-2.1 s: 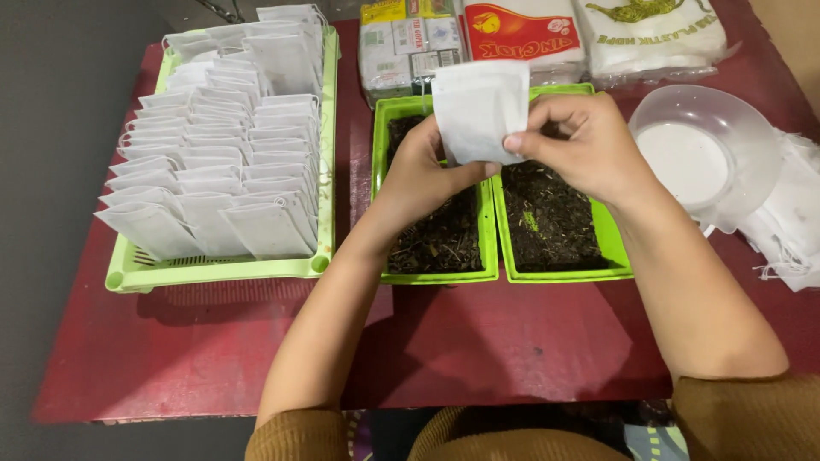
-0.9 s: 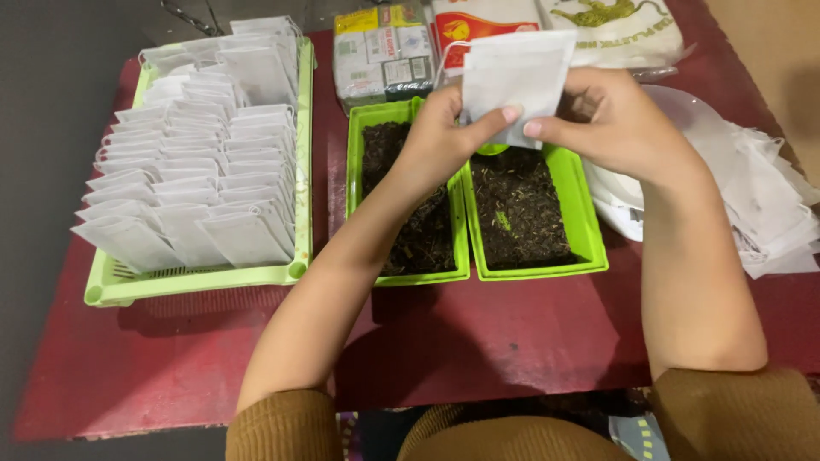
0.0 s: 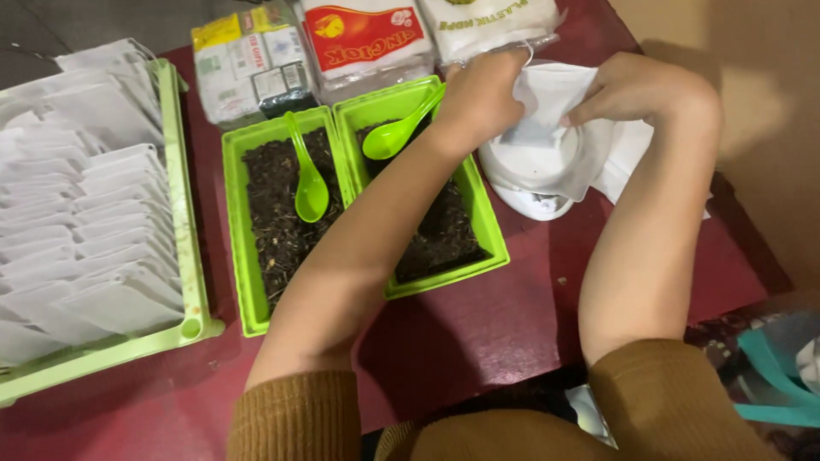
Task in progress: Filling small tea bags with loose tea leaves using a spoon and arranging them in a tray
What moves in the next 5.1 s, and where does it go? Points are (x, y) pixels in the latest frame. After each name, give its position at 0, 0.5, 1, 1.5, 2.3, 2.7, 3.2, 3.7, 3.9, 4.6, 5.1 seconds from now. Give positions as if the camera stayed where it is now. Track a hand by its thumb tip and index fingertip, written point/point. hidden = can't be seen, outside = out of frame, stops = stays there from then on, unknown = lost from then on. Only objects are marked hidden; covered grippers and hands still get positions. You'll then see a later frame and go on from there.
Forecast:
filled white tea bag: (546, 105) (534, 102) (534, 102) (534, 102) (538, 103) (537, 102) (533, 99) (456, 85) (382, 104) (303, 155) (321, 155)
left hand: (507, 102)/(520, 78) (509, 96)/(506, 40) (514, 105)/(511, 63) (517, 108)/(515, 64) (518, 117)/(526, 78) (517, 118)/(522, 78) (521, 102)/(512, 36) (440, 78)/(444, 60) (386, 125)/(372, 74) (325, 212)/(302, 165) (321, 197)/(318, 182)
right hand: (562, 127)/(607, 126) (624, 60)/(626, 50) (578, 81)/(586, 56) (564, 81)/(557, 53) (544, 87)/(544, 61) (546, 86)/(542, 64) (549, 76)/(540, 71) (472, 96)/(462, 29) (401, 115)/(399, 66) (344, 206)/(327, 183) (336, 196)/(322, 174)

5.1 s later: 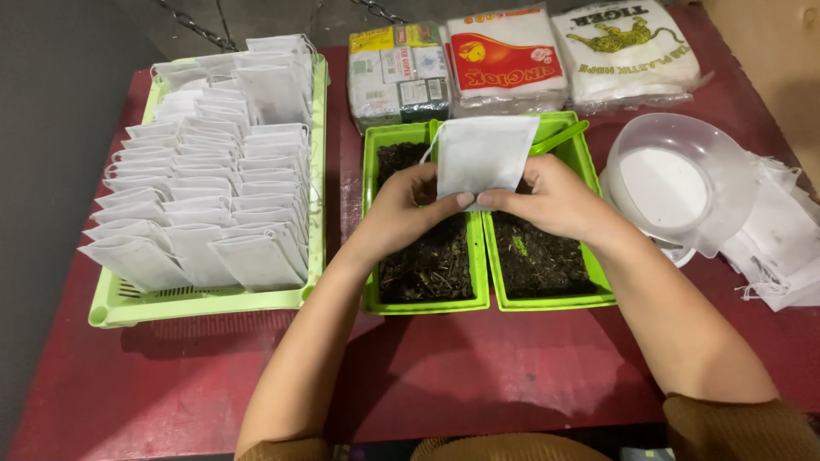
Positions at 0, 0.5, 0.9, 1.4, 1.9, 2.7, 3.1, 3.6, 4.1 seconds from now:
left hand: (471, 198)/(465, 184) (474, 195)/(479, 183) (477, 208)/(481, 188) (476, 213)/(484, 193) (475, 208)/(480, 184) (468, 195)/(468, 188) (465, 189)/(465, 193) (466, 189)/(463, 188) (464, 187)/(463, 181)
right hand: (478, 200)/(467, 178) (476, 206)/(464, 175) (478, 217)/(460, 175) (494, 216)/(480, 185) (483, 218)/(465, 185) (486, 205)/(473, 183) (491, 204)/(477, 184) (496, 190)/(492, 168) (500, 189)/(494, 151)

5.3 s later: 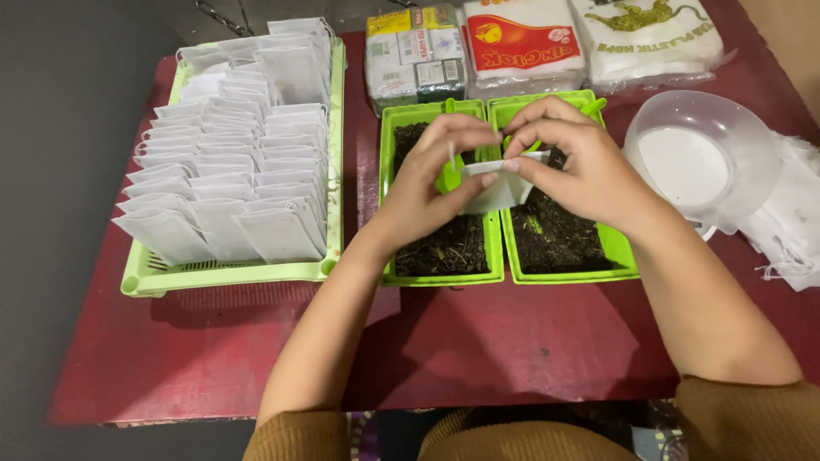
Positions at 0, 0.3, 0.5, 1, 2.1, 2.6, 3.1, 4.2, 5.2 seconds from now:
filled white tea bag: (500, 183) (505, 206) (509, 193) (487, 193) (465, 196) (347, 68) (308, 71) (298, 80) (297, 77)
left hand: (496, 178)/(500, 138) (487, 187)/(492, 176) (488, 186)/(508, 161) (484, 178)/(489, 170) (446, 183)/(450, 174) (303, 55)/(322, 39) (269, 59)/(284, 51) (243, 76)/(267, 52) (491, 190)/(504, 163)
right hand: (513, 164)/(513, 154) (512, 179)/(510, 175) (514, 174)/(514, 171) (520, 187)/(517, 168) (492, 180)/(492, 178) (357, 47)/(359, 46) (308, 45)/(312, 46) (318, 59)/(305, 42) (579, 178)/(550, 149)

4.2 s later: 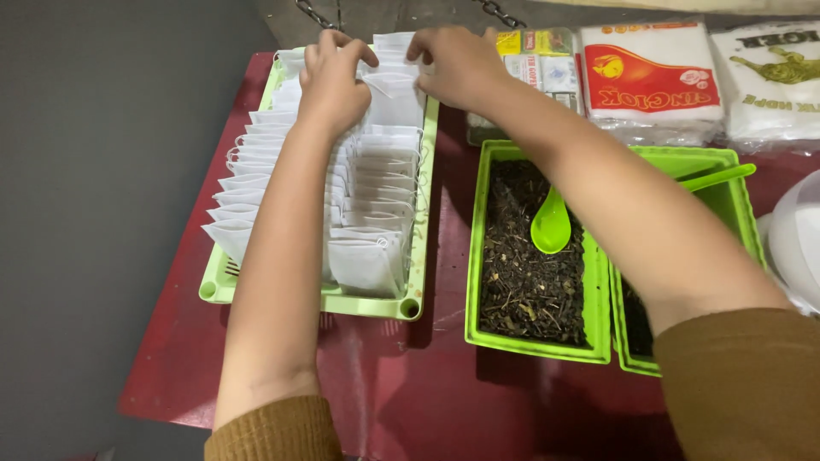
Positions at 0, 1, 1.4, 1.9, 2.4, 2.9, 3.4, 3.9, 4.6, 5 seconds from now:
empty white tea bag: hidden hidden hidden outside outside outside (766, 233) (688, 249) (687, 270) (698, 286)
left hand: (345, 93)/(372, 69) (609, 260)/(622, 226) outside outside outside outside (762, 219)/(743, 218) (663, 239)/(645, 240) (678, 276)/(689, 263) (705, 275)/(689, 263)
right hand: (423, 82)/(411, 63) (723, 265)/(681, 220) outside outside outside outside (781, 241)/(787, 194) (729, 270)/(711, 232) (717, 287)/(698, 272) (730, 303)/(736, 286)

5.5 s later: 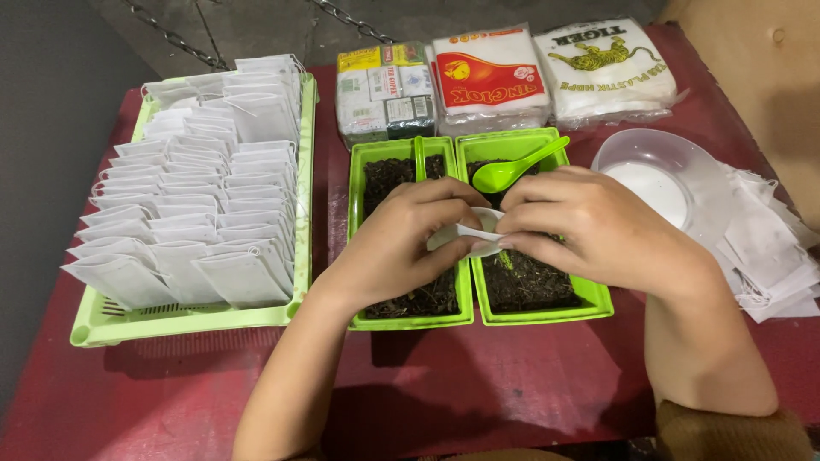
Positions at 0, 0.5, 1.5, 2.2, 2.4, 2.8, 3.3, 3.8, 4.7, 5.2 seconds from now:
empty white tea bag: (474, 233) (474, 241) (474, 237) (477, 226) (475, 224) (476, 220) (473, 197) (472, 184) (457, 193) (461, 194)
left hand: (474, 242)/(481, 235) (478, 239)/(484, 231) (474, 238)/(477, 228) (472, 235)/(476, 220) (465, 230)/(472, 223) (463, 229)/(472, 222) (459, 208)/(450, 138) (459, 225)/(458, 185) (464, 238)/(456, 155) (480, 238)/(462, 149)
right hand: (505, 241)/(501, 235) (503, 245)/(495, 226) (499, 231)/(495, 226) (502, 230)/(506, 226) (494, 230)/(498, 223) (495, 226)/(497, 218) (496, 203)/(496, 202) (509, 172)/(510, 170) (487, 198)/(488, 195) (460, 228)/(454, 221)

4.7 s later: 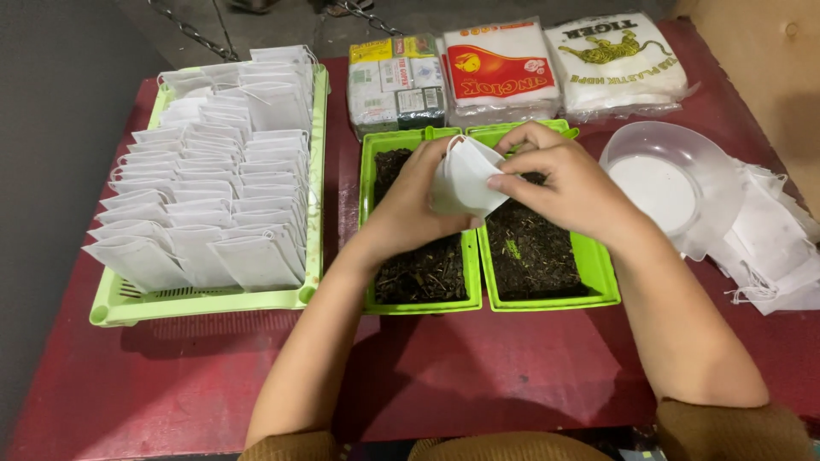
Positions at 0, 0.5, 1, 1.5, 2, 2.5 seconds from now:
empty white tea bag: (466, 179) (470, 179) (424, 174) (403, 164) (374, 151) (392, 158)
green plastic spoon: (429, 134) (429, 134) (429, 134) (429, 184) (427, 202) (442, 248)
left hand: (472, 223)/(466, 142) (488, 224)/(472, 135) (454, 199)/(438, 124) (439, 181)/(405, 110) (412, 154)/(366, 102) (425, 160)/(387, 113)
right hand: (496, 184)/(497, 181) (469, 212)/(462, 206) (501, 173)/(491, 162) (425, 155)/(420, 109) (424, 202)/(415, 201) (448, 256)/(435, 243)

